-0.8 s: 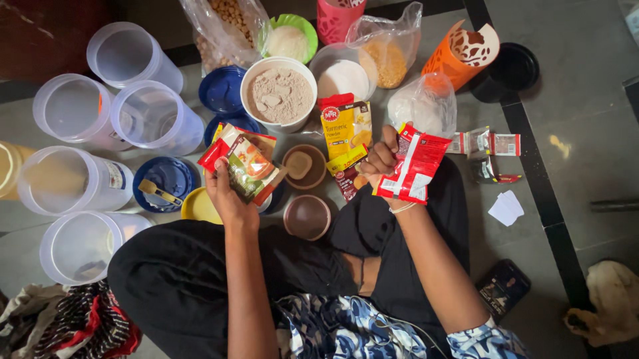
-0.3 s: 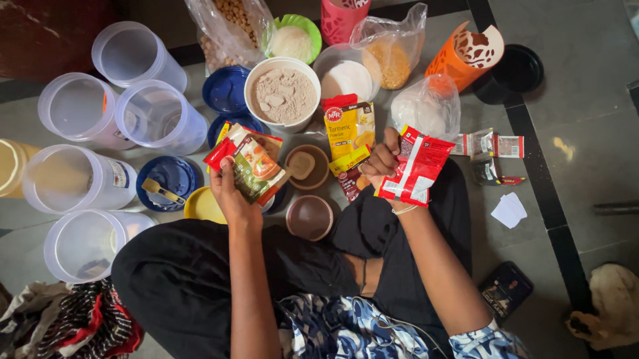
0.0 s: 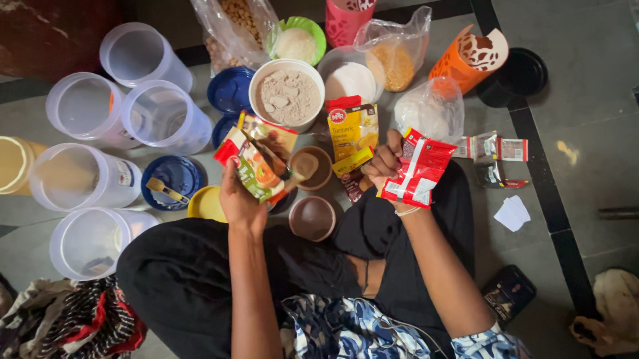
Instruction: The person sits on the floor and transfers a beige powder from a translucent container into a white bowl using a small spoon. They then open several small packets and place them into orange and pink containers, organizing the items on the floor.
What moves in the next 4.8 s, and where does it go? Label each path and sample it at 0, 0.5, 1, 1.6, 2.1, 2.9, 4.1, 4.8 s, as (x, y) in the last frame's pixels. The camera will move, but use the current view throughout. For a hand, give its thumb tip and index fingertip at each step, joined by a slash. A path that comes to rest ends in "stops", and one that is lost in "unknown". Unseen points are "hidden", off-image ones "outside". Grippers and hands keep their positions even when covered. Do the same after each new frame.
bunch of spice packets: (256, 160) (280, 164) (309, 175) (307, 166) (303, 162) (299, 168) (306, 177) (317, 179)
red spice packet with white stripe: (417, 170) (393, 165) hidden hidden hidden hidden hidden hidden
yellow and brown spice packet with red back: (353, 175) (353, 175) (353, 175) (353, 175) (356, 160) (358, 142) (440, 157) (359, 155)
left hand: (228, 162)/(243, 148) (245, 164)/(260, 152) (297, 161)/(298, 148) (298, 159)/(292, 149) (292, 159)/(298, 151) (271, 173)/(283, 160) (281, 176)/(292, 163) (308, 172)/(314, 164)
right hand: (405, 141)/(403, 156) (388, 141)/(378, 142) (342, 164)/(343, 156) (317, 195)/(329, 149) (332, 182)/(338, 151) (375, 140)/(383, 133) (421, 136)/(414, 150) (371, 144)/(371, 141)

